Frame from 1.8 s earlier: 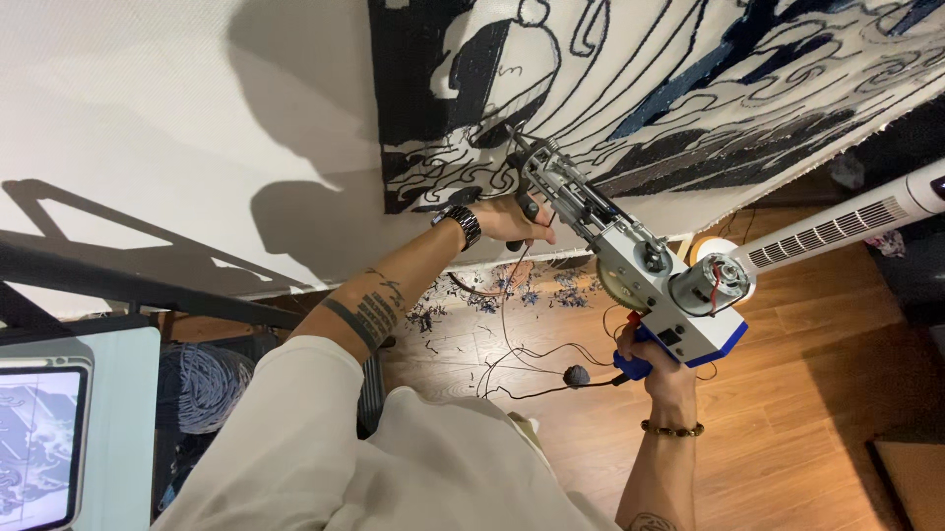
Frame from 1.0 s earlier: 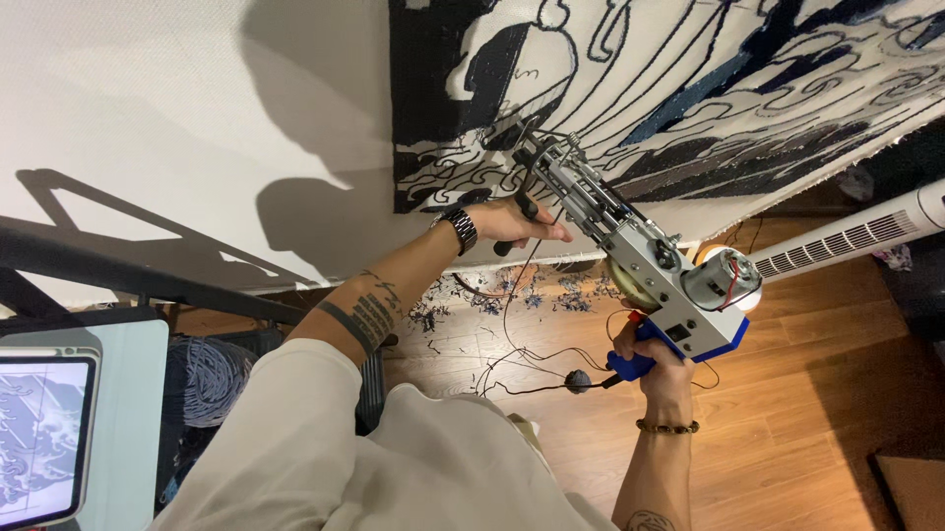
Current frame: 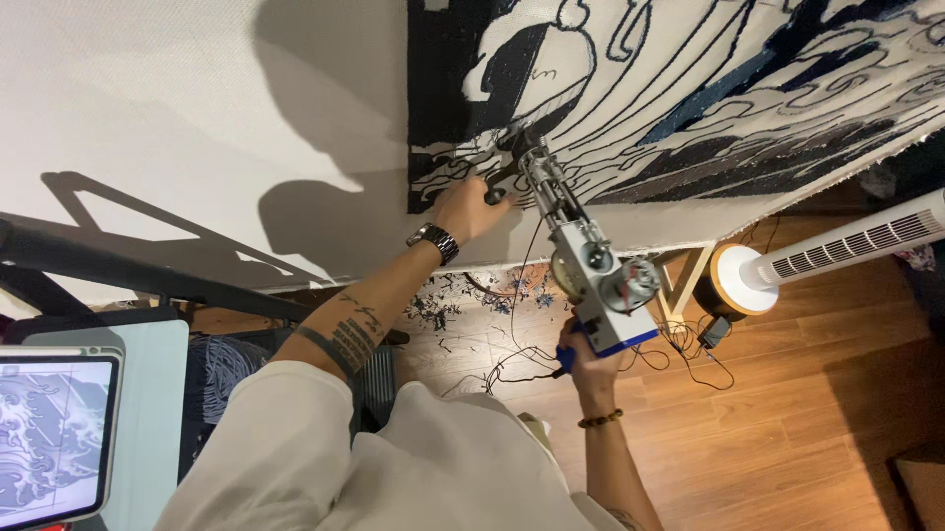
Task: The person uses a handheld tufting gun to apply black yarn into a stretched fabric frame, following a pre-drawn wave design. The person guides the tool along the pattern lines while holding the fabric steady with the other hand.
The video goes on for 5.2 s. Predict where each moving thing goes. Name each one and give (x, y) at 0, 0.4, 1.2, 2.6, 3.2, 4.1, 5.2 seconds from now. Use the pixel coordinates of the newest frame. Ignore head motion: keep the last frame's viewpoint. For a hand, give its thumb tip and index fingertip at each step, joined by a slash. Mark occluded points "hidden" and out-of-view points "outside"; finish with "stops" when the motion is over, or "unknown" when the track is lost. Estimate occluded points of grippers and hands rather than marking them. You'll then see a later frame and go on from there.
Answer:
tufting gun: (585, 258) (572, 256) (570, 251) stops
left hand: (511, 193)/(482, 213) (495, 192)/(474, 206) (493, 188)/(474, 203) (492, 187)/(470, 203) stops
right hand: (559, 334)/(566, 337) (547, 327)/(552, 326) (545, 321)/(550, 315) (543, 326)/(541, 338) (541, 316)/(537, 330) stops

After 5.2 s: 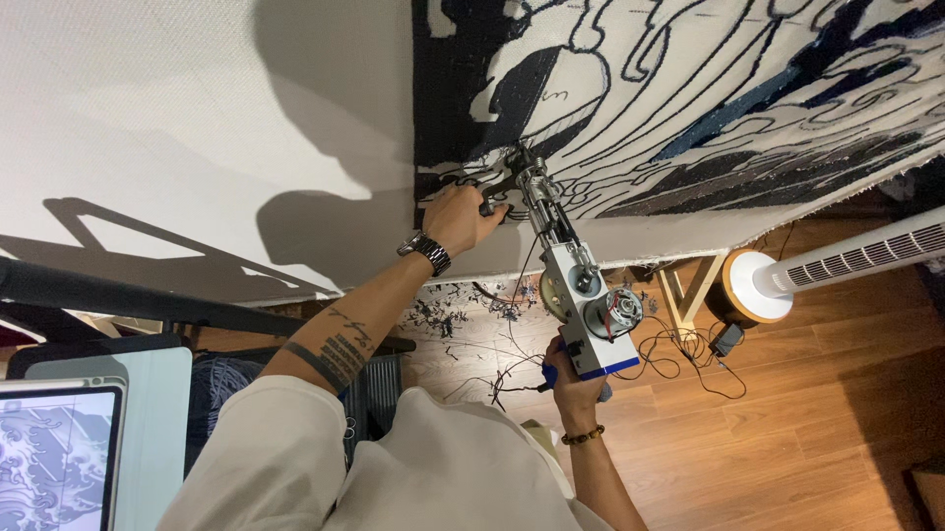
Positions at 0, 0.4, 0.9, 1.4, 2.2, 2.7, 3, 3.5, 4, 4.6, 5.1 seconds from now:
tufting gun: (576, 274) (569, 261) (561, 241) (557, 228) (568, 220) (574, 217) (579, 212) (590, 202) (599, 189) (610, 179) (652, 236)
left hand: (497, 204)/(472, 225) (499, 192)/(470, 214) (491, 172)/(467, 192) (487, 156)/(466, 177) (496, 143)/(468, 169) (496, 139)/(470, 161) (499, 129)/(473, 155) (506, 116)/(480, 142) (511, 105)/(485, 128) (522, 82)/(490, 115) (575, 190)/(591, 174)
right hand: (552, 348)/(548, 358) (547, 339)/(543, 344) (539, 315)/(538, 324) (532, 301)/(531, 310) (537, 297)/(537, 302) (545, 290)/(545, 300) (547, 290)/(549, 296) (552, 281)/(557, 290) (558, 278)/(564, 271) (569, 272)/(574, 264) (606, 329)/(609, 330)

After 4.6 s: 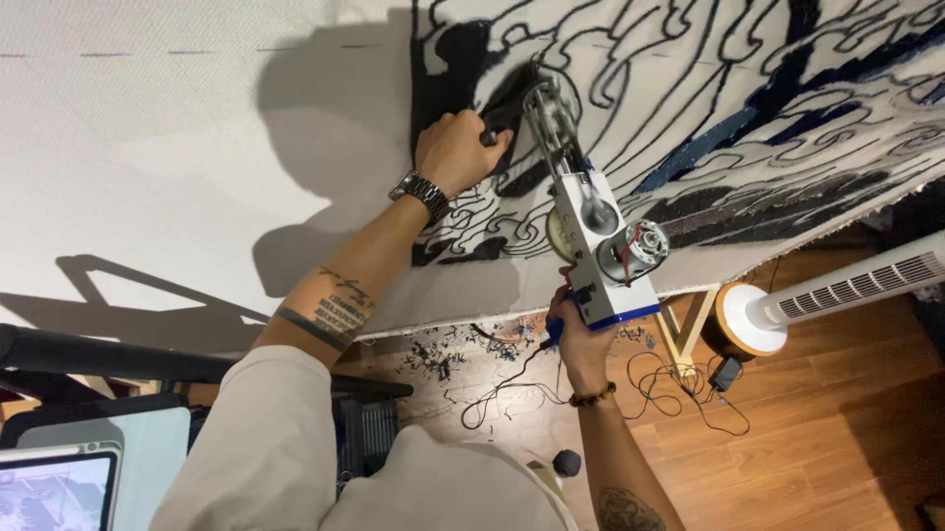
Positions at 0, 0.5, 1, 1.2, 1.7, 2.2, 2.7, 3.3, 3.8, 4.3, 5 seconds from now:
tufting gun: (588, 215) (630, 267) (661, 309) (651, 322) (642, 324) (610, 320) (583, 315) (579, 307) (547, 297) (530, 285) (538, 321)
left hand: (503, 132)/(474, 161) (556, 226)/(571, 212) (589, 266)/(592, 265) (571, 293)/(575, 288) (561, 308)/(549, 306) (546, 281)/(531, 282) (520, 269)/(502, 287) (512, 262)/(495, 279) (494, 239)/(478, 256) (479, 216)/(458, 223) (480, 245)/(461, 258)
right hand: (555, 304)/(558, 295) (593, 358)/(596, 359) (638, 404)/(632, 383) (633, 421)/(627, 393) (630, 419)/(628, 394) (586, 406)/(589, 384) (566, 395)/(571, 381) (561, 387)/(564, 371) (521, 366)/(534, 356) (497, 355)/(522, 342) (509, 388)/(520, 389)

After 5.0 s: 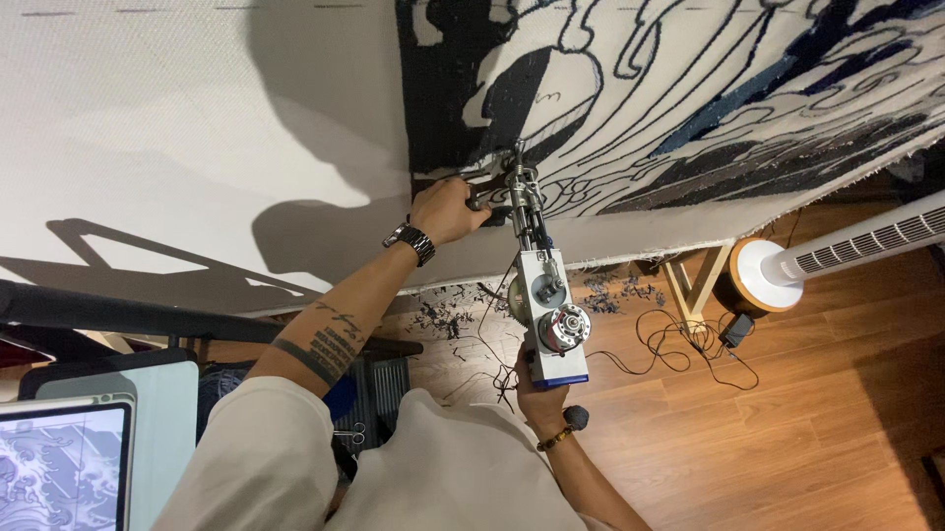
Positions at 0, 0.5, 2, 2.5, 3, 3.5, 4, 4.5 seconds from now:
tufting gun: (545, 285) (546, 283) (542, 267) (545, 248) (549, 223) (550, 217) (559, 211) (566, 201)
left hand: (485, 205)/(464, 220) (483, 206)/(464, 220) (487, 199)/(466, 210) (484, 176)/(464, 190) (480, 149)/(460, 168) (479, 145)/(459, 163) (484, 132)/(462, 154) (486, 120)/(464, 145)
right hand: (516, 351)/(526, 352) (515, 350)/(530, 342) (508, 342)/(526, 331) (510, 322)/(529, 309) (518, 299)/(531, 287) (523, 291)/(531, 282) (530, 286)/(542, 273) (541, 275)/(547, 271)

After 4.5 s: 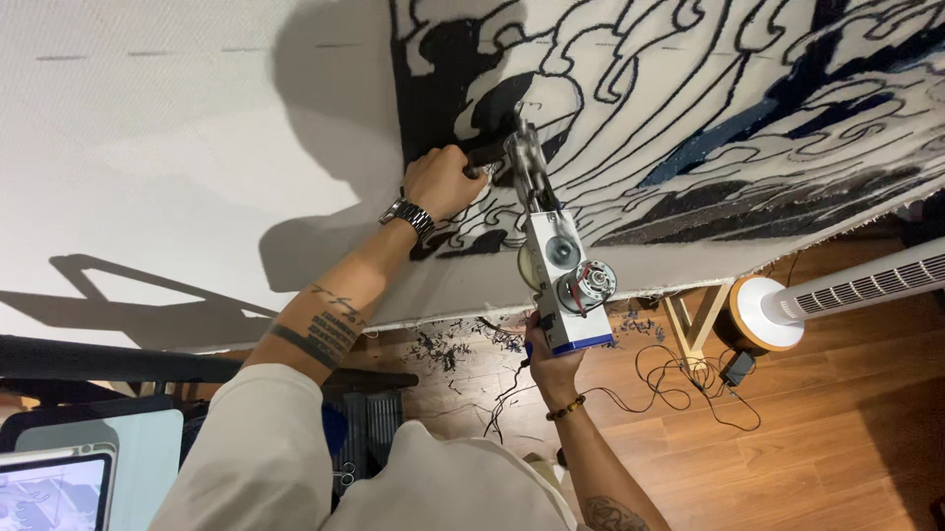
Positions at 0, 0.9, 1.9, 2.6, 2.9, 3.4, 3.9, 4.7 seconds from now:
tufting gun: (557, 249) (571, 233) (588, 220) (636, 294) (640, 310) (629, 339) (711, 372) (648, 354)
left hand: (479, 169)/(457, 192) (485, 149)/(467, 176) (500, 132)/(477, 156) (568, 255)/(566, 255) (565, 274)/(576, 266) (557, 309)/(562, 303) (620, 325)/(615, 315) (560, 333)/(553, 330)
right hand: (532, 321)/(538, 317) (533, 322)/(542, 312) (549, 310)/(548, 312) (602, 399)/(598, 407) (612, 419)/(611, 421) (608, 436)/(615, 420) (667, 468)/(672, 437) (635, 453)/(637, 406)

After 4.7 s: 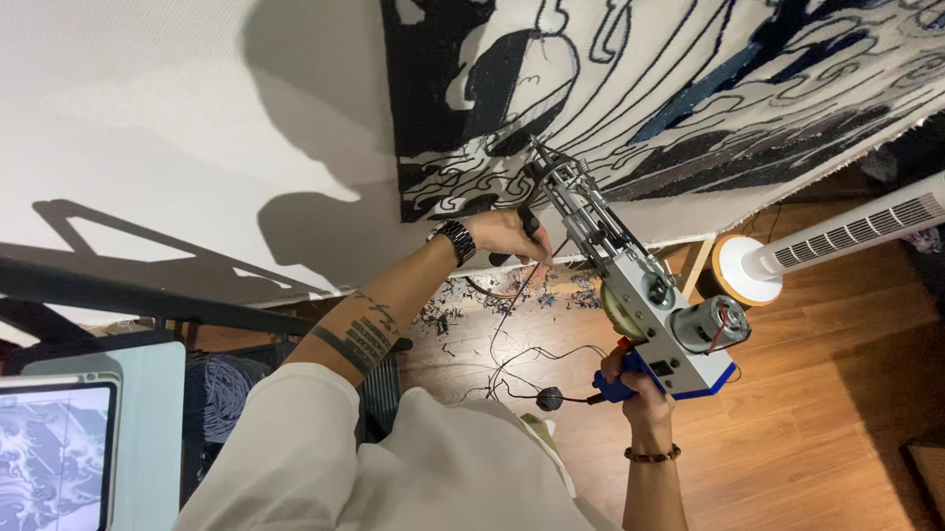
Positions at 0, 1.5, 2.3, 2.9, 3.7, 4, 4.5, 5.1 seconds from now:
tufting gun: (635, 280) (571, 253) (536, 230) (528, 221) (534, 203) (537, 196) (546, 189) (558, 175)
left hand: (553, 265)/(545, 265) (502, 220)/(485, 227) (477, 167)/(455, 183) (470, 142)/(445, 157) (468, 122)/(445, 142) (468, 111)/(445, 129) (471, 104)/(451, 129) (478, 90)/(455, 116)
right hand: (623, 372)/(625, 330) (553, 334)/(557, 310) (512, 305)/(526, 288) (497, 290)/(517, 274) (510, 264)/(514, 275) (512, 259)/(513, 270) (519, 261)/(519, 264) (523, 258)/(521, 270)

